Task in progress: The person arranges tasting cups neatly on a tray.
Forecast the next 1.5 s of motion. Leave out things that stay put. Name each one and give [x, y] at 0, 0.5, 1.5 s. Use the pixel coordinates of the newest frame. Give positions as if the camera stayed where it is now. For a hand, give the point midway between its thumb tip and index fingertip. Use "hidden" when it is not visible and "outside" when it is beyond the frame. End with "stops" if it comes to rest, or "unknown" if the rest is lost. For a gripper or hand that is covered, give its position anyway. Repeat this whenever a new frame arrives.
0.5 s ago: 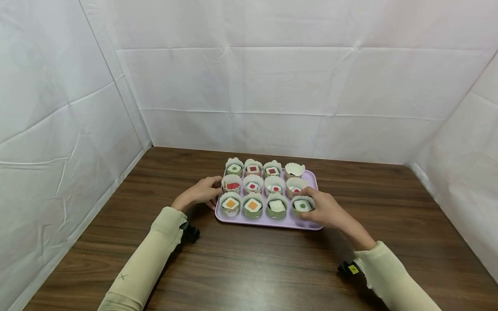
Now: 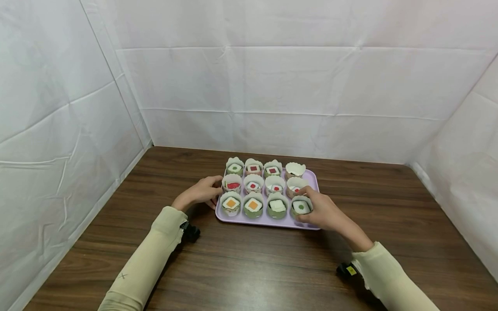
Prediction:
right hand: [298, 205] [301, 204] [321, 183]

